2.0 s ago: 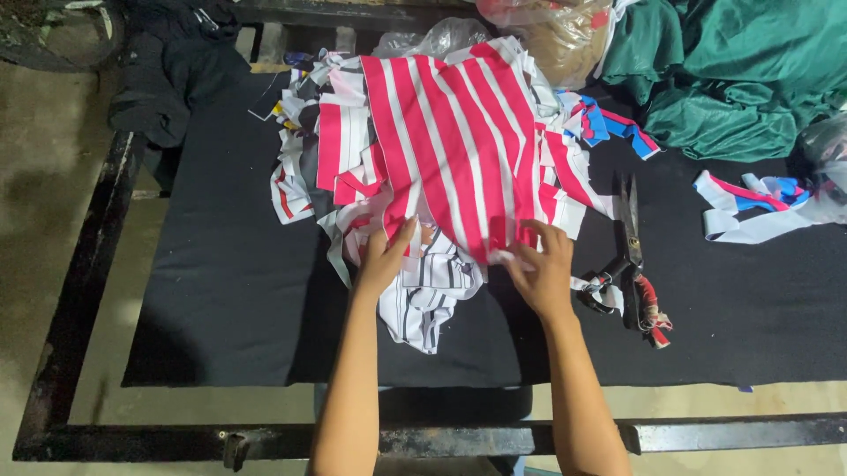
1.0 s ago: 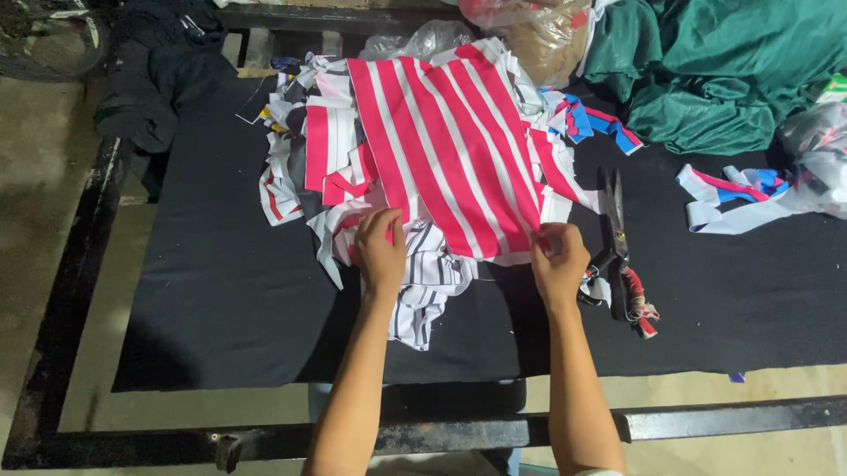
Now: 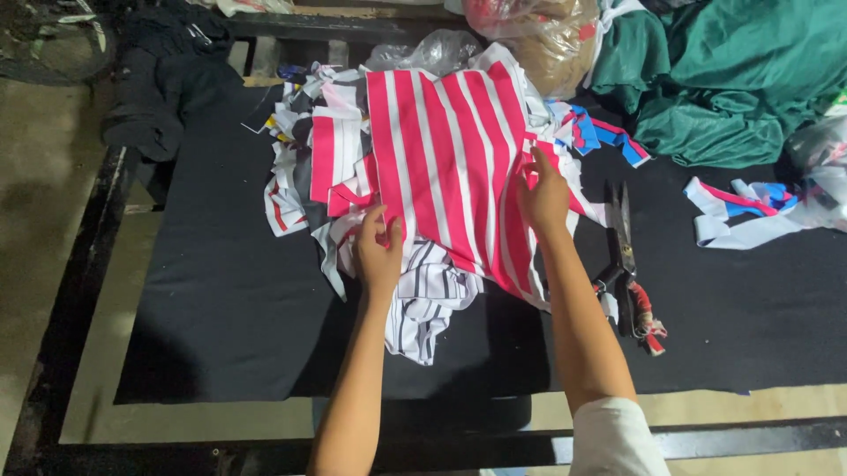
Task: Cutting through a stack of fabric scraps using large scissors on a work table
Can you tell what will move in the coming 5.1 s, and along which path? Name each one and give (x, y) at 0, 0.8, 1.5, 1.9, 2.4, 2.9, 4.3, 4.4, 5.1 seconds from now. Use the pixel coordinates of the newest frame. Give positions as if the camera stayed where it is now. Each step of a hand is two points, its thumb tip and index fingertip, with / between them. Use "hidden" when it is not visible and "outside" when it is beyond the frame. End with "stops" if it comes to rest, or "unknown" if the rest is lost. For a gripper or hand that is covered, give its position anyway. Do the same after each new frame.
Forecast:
pink and white striped fabric: (453, 165) (452, 168) (468, 175) (463, 173) (461, 173) stops
large scissors with cloth-wrapped handles: (626, 268) (626, 268) (626, 268) (624, 267) (624, 270) (624, 270) (620, 266) (609, 273) (566, 248)
left hand: (398, 222)/(386, 209) (403, 220)/(393, 203) (408, 225)/(395, 206) (413, 225)/(396, 203) (415, 221)/(395, 195) (418, 228)/(394, 190) (420, 228)/(416, 203) (423, 230)/(420, 205) (417, 218)/(418, 205)
right hand: (518, 177)/(530, 150) (520, 159)/(525, 138) (583, 249)/(611, 237) (599, 279)/(620, 271) (527, 280)/(537, 245) (521, 262)/(528, 246) (604, 289)/(616, 283) (594, 297)/(604, 293) (541, 279)/(544, 249)

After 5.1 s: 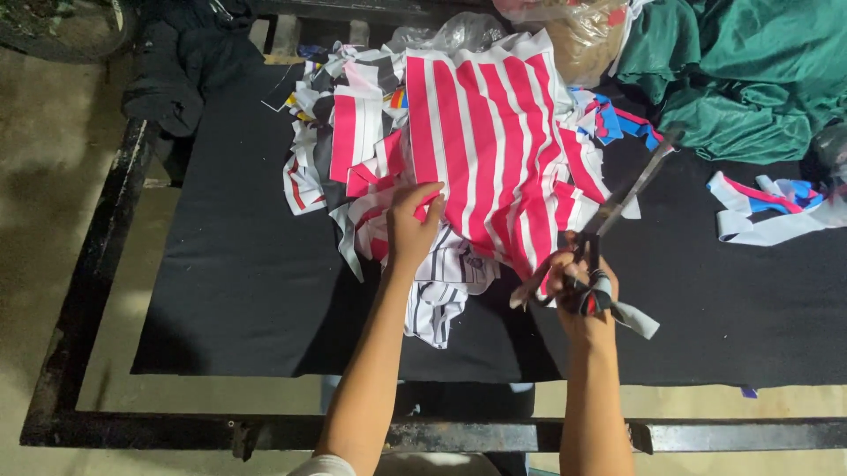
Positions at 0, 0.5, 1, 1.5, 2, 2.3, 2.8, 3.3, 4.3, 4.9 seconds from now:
large scissors with cloth-wrapped handles: (598, 231) (490, 297) (466, 307) (461, 293) (459, 283) (456, 261) (450, 247) stops
left hand: (441, 199)/(443, 185) (441, 196)/(442, 181) (438, 195)/(435, 177) stops
right hand: (566, 265)/(569, 236) (480, 347)/(468, 314) (464, 349)/(452, 328) (458, 341)/(448, 327) (453, 339)/(444, 323) (452, 310)/(453, 307) (443, 286)/(444, 265) (437, 283)/(439, 269) stops

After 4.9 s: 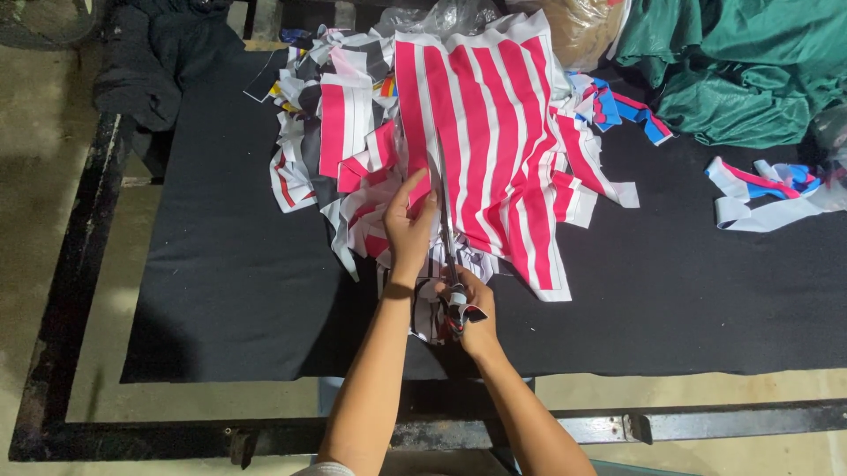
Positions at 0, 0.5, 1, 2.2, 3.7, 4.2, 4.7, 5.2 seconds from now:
large scissors with cloth-wrapped handles: (449, 253) (450, 253) (451, 254) (451, 255) (452, 257) (472, 292) (631, 285) (660, 266)
left hand: (435, 196)/(425, 170) (435, 195)/(425, 170) (437, 196)/(426, 171) (436, 196)/(426, 170) (438, 196)/(426, 171) (426, 190)/(418, 174) (422, 196)/(418, 179) (419, 198)/(411, 179)
right hand: (430, 284)/(437, 273) (433, 284)/(440, 275) (431, 285)/(438, 275) (431, 283)/(435, 279) (435, 282)/(438, 278) (474, 329)/(464, 330) (610, 315)/(631, 331) (640, 293)/(671, 295)

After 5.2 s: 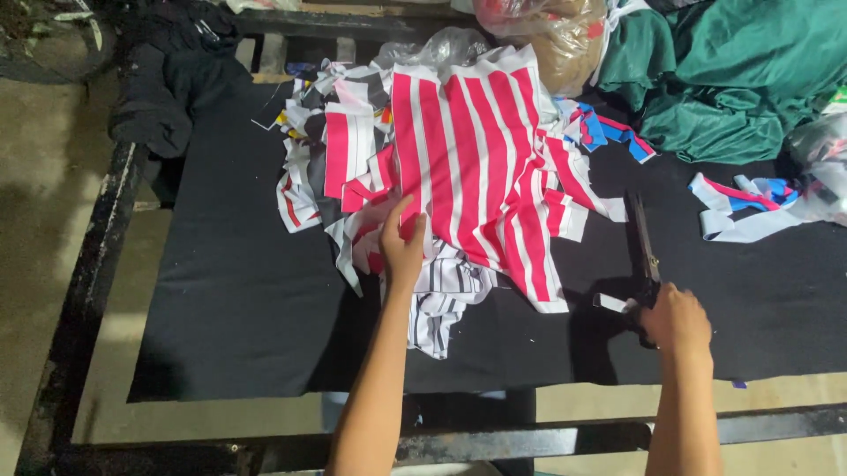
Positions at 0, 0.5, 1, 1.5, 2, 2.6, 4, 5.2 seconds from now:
pink and white striped fabric: (472, 172) (471, 174) (473, 175) (477, 173) (479, 172) (511, 198) (551, 120) (489, 188)
left hand: (422, 215)/(413, 198) (420, 222)/(402, 202) (420, 226)/(399, 208) (422, 221)/(396, 200) (421, 219)/(408, 204) (418, 222)/(421, 201) (423, 117)/(415, 90) (429, 231)/(413, 220)
right hand: (635, 303)/(665, 304) (651, 314)/(662, 305) (637, 315)/(659, 308) (578, 294)/(584, 281) (564, 275)/(570, 260) (657, 235)/(639, 218) (708, 139)/(699, 165) (545, 277)/(558, 284)

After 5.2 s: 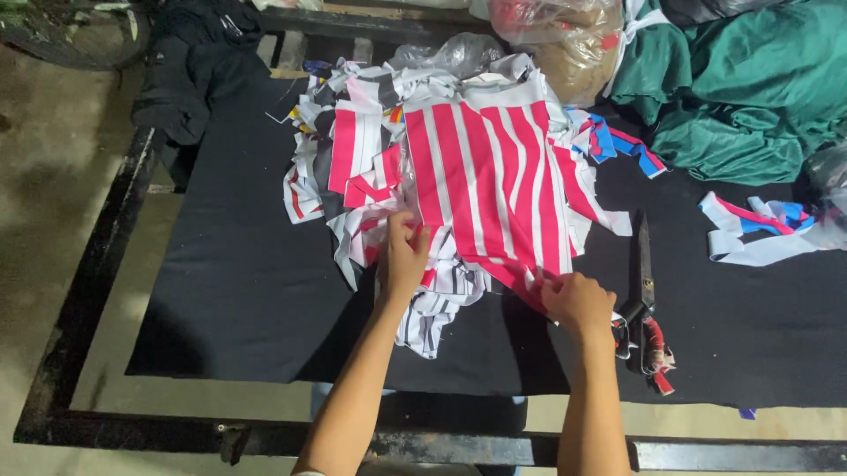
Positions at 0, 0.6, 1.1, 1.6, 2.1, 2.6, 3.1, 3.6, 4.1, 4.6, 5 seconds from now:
large scissors with cloth-wrapped handles: (646, 297) (646, 297) (647, 283) (622, 250) (619, 250) (613, 264) (705, 246) (510, 301) (468, 321) (459, 314) (456, 300)
left hand: (427, 230)/(412, 219) (439, 219)/(428, 224) (445, 225)/(430, 229) (427, 209)/(421, 216) (430, 210)/(427, 218) (441, 218)/(440, 220) (432, 212)/(437, 209) (437, 215)/(440, 209) (433, 211)/(433, 205) (429, 215)/(433, 208) (433, 214)/(433, 224)
right hand: (541, 285)/(554, 293) (554, 251)/(558, 252) (622, 303)/(650, 306) (617, 276)/(627, 267) (605, 284)/(623, 279) (597, 286)/(598, 293) (660, 259)/(684, 262) (556, 354)/(502, 356) (494, 379)/(458, 381) (473, 372)/(452, 366) (465, 356)/(447, 355)

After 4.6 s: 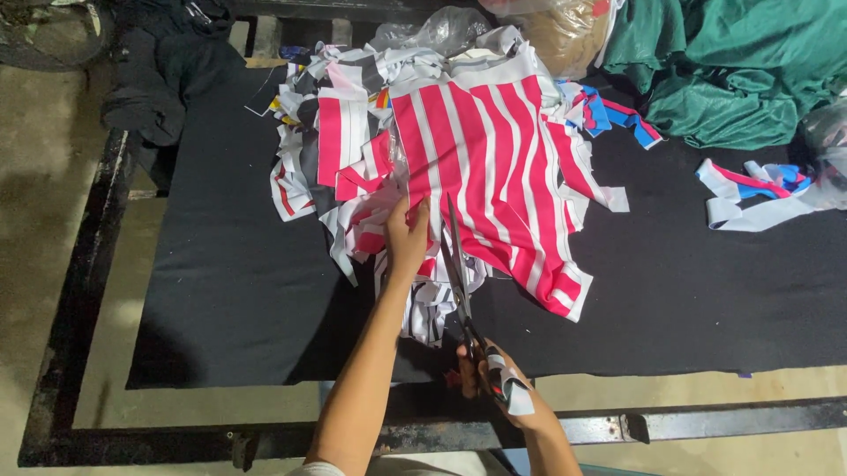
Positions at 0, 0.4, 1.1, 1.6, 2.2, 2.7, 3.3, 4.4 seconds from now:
large scissors with cloth-wrapped handles: (464, 307) (461, 294) (458, 283) stops
left hand: (424, 203)/(428, 196) (428, 202)/(429, 213) (429, 203)/(413, 195) (427, 205)/(411, 193) (426, 204)/(410, 196) (423, 206)/(417, 198) (424, 206)/(417, 196) (425, 209)/(408, 201)
right hand: (481, 361)/(458, 355) (472, 346)/(453, 346) (471, 324)/(456, 333) (463, 324)/(457, 329) (464, 325)/(455, 332) (464, 326)/(456, 334) (461, 332)/(458, 336) (459, 332)/(459, 338)

